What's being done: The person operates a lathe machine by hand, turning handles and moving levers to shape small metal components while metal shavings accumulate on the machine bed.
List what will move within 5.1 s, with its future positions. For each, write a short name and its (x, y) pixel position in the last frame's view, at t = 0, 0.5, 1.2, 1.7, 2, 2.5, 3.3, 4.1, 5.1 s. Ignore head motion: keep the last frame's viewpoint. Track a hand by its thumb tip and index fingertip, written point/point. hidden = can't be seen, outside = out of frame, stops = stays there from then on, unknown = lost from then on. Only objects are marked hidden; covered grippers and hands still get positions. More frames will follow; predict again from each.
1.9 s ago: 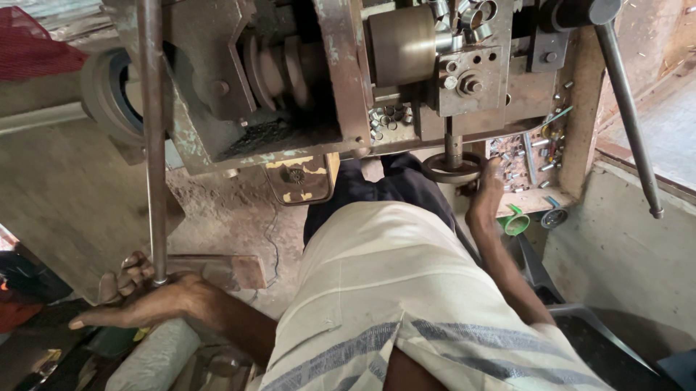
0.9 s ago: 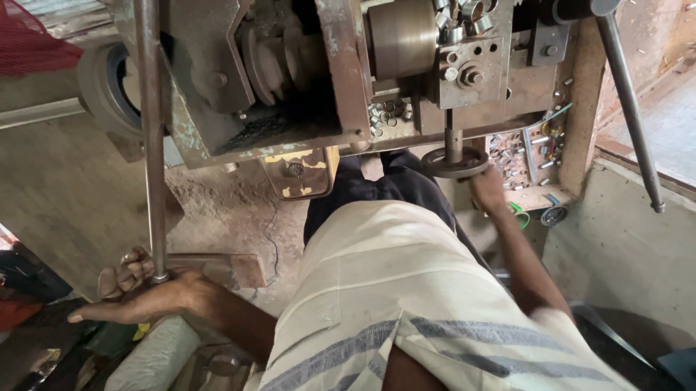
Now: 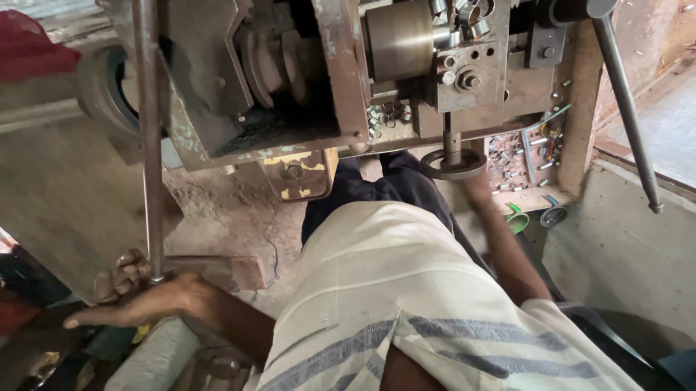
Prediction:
left hand: (69, 326)/(116, 290) (65, 327)/(120, 290) (71, 324)/(121, 291) (89, 322)/(137, 288) (73, 323)/(123, 292) (71, 322)/(123, 293) (78, 326)/(122, 287) (73, 323)/(120, 285) (81, 322)/(123, 286)
right hand: (455, 167)/(447, 164) (507, 154)/(474, 158) (429, 167)/(426, 176) (447, 169)/(440, 162) (435, 187)/(428, 190) (477, 166)/(460, 171) (439, 173)/(429, 182) (430, 182)/(431, 166) (507, 156)/(480, 161)

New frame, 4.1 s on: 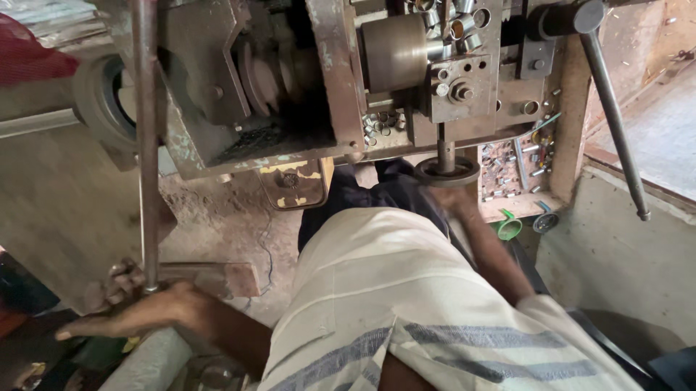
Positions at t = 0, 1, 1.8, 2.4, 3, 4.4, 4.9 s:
left hand: (57, 336)/(106, 296) (65, 336)/(110, 297) (62, 337)/(116, 309) (63, 334)/(111, 301) (62, 335)/(111, 297) (48, 344)/(103, 304) (53, 335)/(107, 302)
right hand: (420, 189)/(422, 172) (496, 163)/(470, 167) (445, 192)/(438, 199) (457, 182)/(449, 186) (498, 159)/(465, 160) (417, 188)/(412, 183) (435, 186)/(432, 186)

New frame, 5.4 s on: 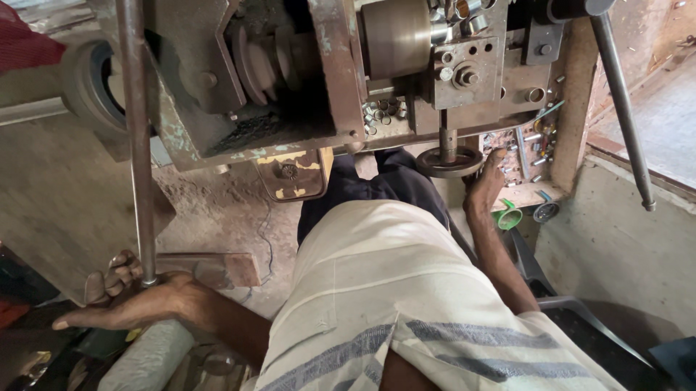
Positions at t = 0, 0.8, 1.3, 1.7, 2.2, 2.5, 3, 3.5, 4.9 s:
right hand: (505, 154)/(469, 159) (467, 182)/(458, 187) (419, 173)/(418, 176) (427, 174)/(423, 172) (504, 149)/(472, 152) (504, 148)/(467, 151) (473, 172)/(466, 168) (426, 167)/(424, 167) (450, 169)/(441, 186)

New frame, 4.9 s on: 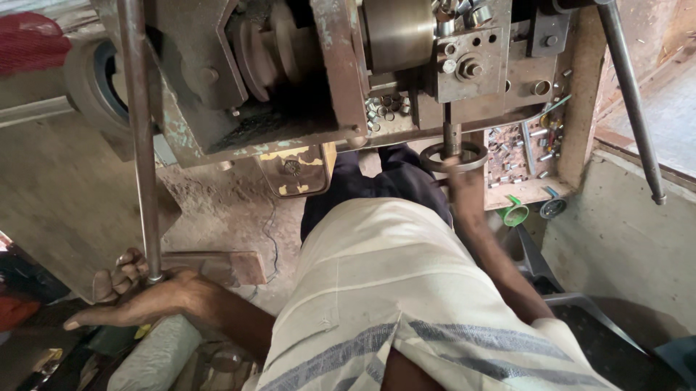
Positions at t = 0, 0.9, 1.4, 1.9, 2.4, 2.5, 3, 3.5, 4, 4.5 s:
long steel lever: (141, 136) (149, 138) (143, 138) (144, 139) (142, 138) (143, 141) (150, 136) (150, 140) (161, 141) (167, 130)
left hand: (65, 327)/(116, 287) (59, 328)/(109, 288) (63, 328)/(118, 294) (71, 324)/(120, 290) (67, 324)/(117, 287) (66, 325)/(117, 293) (90, 323)/(129, 287) (74, 325)/(130, 298) (102, 314)/(139, 289) (131, 304)/(157, 285)
right hand: (452, 166)/(443, 183) (424, 177)/(424, 184) (443, 172)/(435, 174) (512, 149)/(473, 160) (425, 163)/(419, 168) (447, 157)/(439, 155) (454, 166)/(437, 157) (448, 153)/(441, 156) (430, 166)/(428, 169) (438, 155)/(436, 154)

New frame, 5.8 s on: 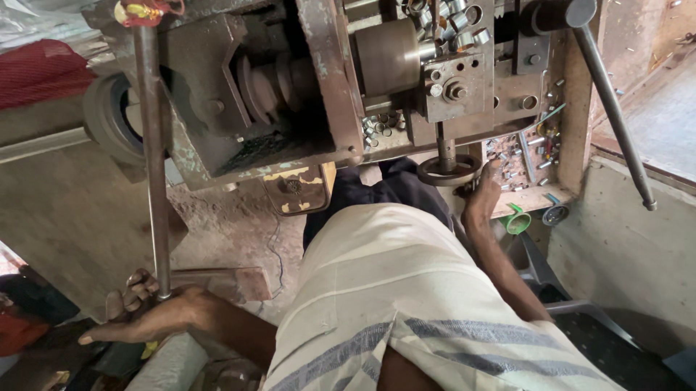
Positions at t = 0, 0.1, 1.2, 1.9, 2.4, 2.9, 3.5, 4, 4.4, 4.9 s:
left hand: (80, 340)/(120, 300) (83, 340)/(120, 298) (81, 341)/(124, 307) (82, 344)/(123, 314) (80, 342)/(128, 312) (76, 347)/(125, 314) (81, 345)/(128, 312) (98, 339)/(147, 312) (103, 334)/(141, 307) (75, 342)/(114, 303)
right hand: (495, 163)/(464, 172) (499, 162)/(467, 168) (463, 175)/(456, 174) (441, 187)/(436, 203) (473, 170)/(452, 175) (504, 156)/(466, 166) (472, 180)/(463, 171) (435, 173)/(435, 173) (433, 174)/(424, 172) (431, 179)/(423, 171)

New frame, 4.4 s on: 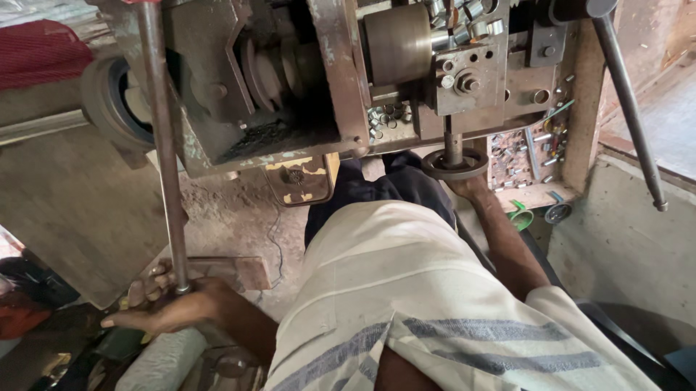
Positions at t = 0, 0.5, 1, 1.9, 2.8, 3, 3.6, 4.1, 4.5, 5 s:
long steel lever: (164, 146) (153, 143) (151, 143) (163, 134) (313, 44) (211, 100) (168, 129) (182, 128) (197, 124) (178, 122)
metal lathe handwheel: (455, 164) (452, 167) (454, 162) (458, 161) (486, 181) (444, 157) (450, 167) stops
small metal ring: hidden hidden hidden hidden hidden hidden hidden (474, 1) (490, 24) (537, 99)
left hand: (107, 322)/(144, 296) (79, 329)/(118, 291) (84, 324)/(123, 289) (91, 314)/(135, 282) (258, 144)/(255, 134) (221, 206)/(218, 198) (222, 224)/(224, 221) (242, 221)/(230, 214) (248, 216)/(245, 220) (241, 218)/(239, 217)
right hand: (439, 169)/(429, 166) (436, 174)/(428, 164) (506, 152)/(473, 154) (472, 169)/(469, 176) (471, 183)/(463, 172) (462, 166)/(472, 155) (496, 95)/(515, 67) (480, 14)/outside (492, 24)/(505, 18) (562, 113)/(534, 113)

